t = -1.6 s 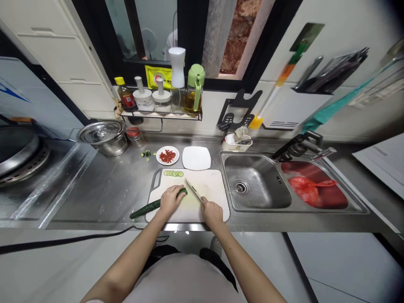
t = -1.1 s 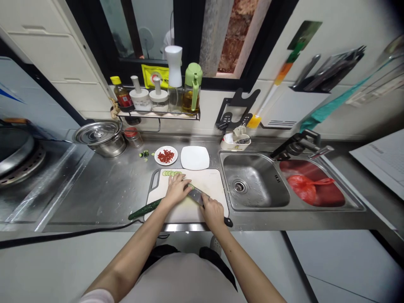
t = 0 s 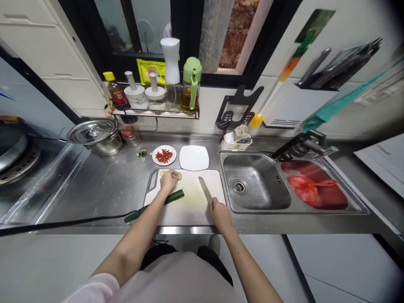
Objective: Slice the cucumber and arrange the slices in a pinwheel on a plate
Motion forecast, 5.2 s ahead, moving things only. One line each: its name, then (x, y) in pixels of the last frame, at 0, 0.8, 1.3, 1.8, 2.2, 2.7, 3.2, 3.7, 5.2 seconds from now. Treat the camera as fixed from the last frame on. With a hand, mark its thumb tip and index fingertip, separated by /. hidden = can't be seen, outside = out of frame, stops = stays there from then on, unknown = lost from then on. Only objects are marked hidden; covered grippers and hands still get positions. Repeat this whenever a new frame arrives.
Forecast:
kitchen knife with black handle: (209, 196) (209, 196) (209, 196) (209, 196) (208, 196) (209, 196) (208, 196) (206, 196) (189, 199)
left hand: (177, 177)/(177, 175) (181, 176)/(182, 176) (178, 176)/(183, 177) (172, 173)/(174, 170) (168, 185)/(169, 184) (172, 192)/(173, 192) (173, 193)/(174, 193) (174, 195)/(175, 194) (180, 195)/(183, 193)
right hand: (212, 202)/(213, 204) (213, 202)/(213, 204) (212, 201)/(213, 204) (212, 201)/(212, 203) (211, 201)/(212, 204) (211, 201)/(212, 203) (210, 201)/(211, 203) (207, 201)/(208, 202) (192, 204)/(193, 206)

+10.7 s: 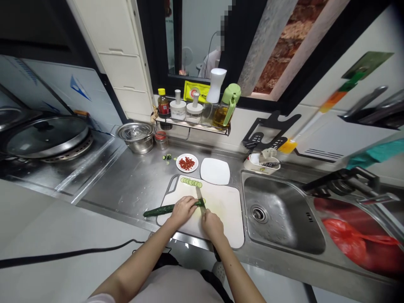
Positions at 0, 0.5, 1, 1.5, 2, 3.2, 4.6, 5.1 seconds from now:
kitchen knife with black handle: (203, 207) (202, 207) (203, 212) (223, 219) (226, 216) (226, 217) (223, 214) (223, 213)
long dark green cucumber: (174, 208) (174, 208) (173, 208) (158, 197) (154, 186) stops
round cucumber slice: (202, 201) (202, 201) (202, 201) (202, 201) (202, 201) (202, 201) (198, 202) (189, 195)
left hand: (196, 205)/(199, 201) (187, 209)/(191, 200) (187, 207)/(190, 199) (171, 187)/(170, 180) (166, 177)/(163, 171) (169, 176)/(164, 169) (195, 200)/(197, 199) (184, 194)/(187, 192)
right hand: (205, 215)/(205, 215) (205, 213)/(205, 213) (206, 218)/(206, 219) (224, 222)/(223, 225) (227, 219)/(226, 221) stops

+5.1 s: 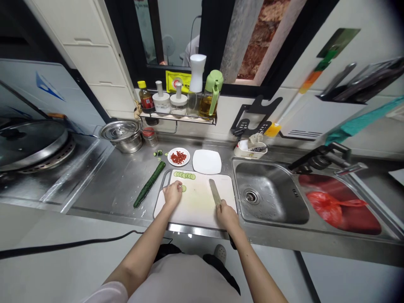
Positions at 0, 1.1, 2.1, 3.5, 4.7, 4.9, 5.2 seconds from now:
kitchen knife with black handle: (218, 200) (196, 203) (195, 202) (195, 203) (216, 203) stops
right hand: (220, 205)/(221, 205) (202, 207)/(201, 207) (203, 209)/(198, 206) (202, 210)/(199, 207) (219, 206)/(219, 206) stops

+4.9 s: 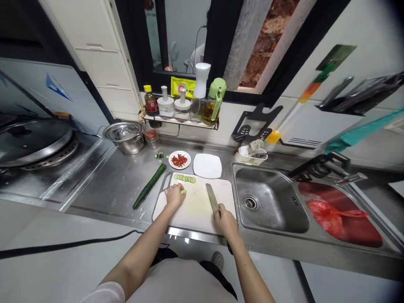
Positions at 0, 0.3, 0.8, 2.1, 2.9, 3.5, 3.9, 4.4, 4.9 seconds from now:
round cucumber slice: (183, 192) (184, 194) (185, 194) (178, 187) (176, 183) stops
round cucumber slice: (193, 180) (193, 180) (193, 180) (193, 180) (193, 180) (193, 180) (193, 180) (194, 181) (187, 195)
left hand: (183, 193)/(182, 190) (184, 194)/(183, 191) (183, 195)/(184, 193) (175, 186)/(177, 182) (173, 181)/(174, 178) (178, 184)/(178, 183) (192, 180)/(191, 176) (192, 180)/(194, 179) (184, 194)/(185, 193)

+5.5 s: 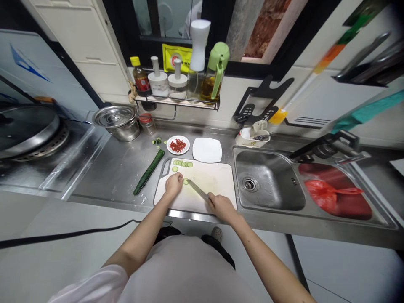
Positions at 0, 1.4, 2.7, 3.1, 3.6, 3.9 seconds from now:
kitchen knife with black handle: (205, 196) (200, 195) (199, 194) (201, 195) (207, 199) (213, 191)
right hand: (210, 199)/(210, 200) (208, 200)/(204, 198) (207, 200)/(204, 198) (209, 202)/(205, 199) (212, 203)/(212, 202) (217, 194)/(218, 195)

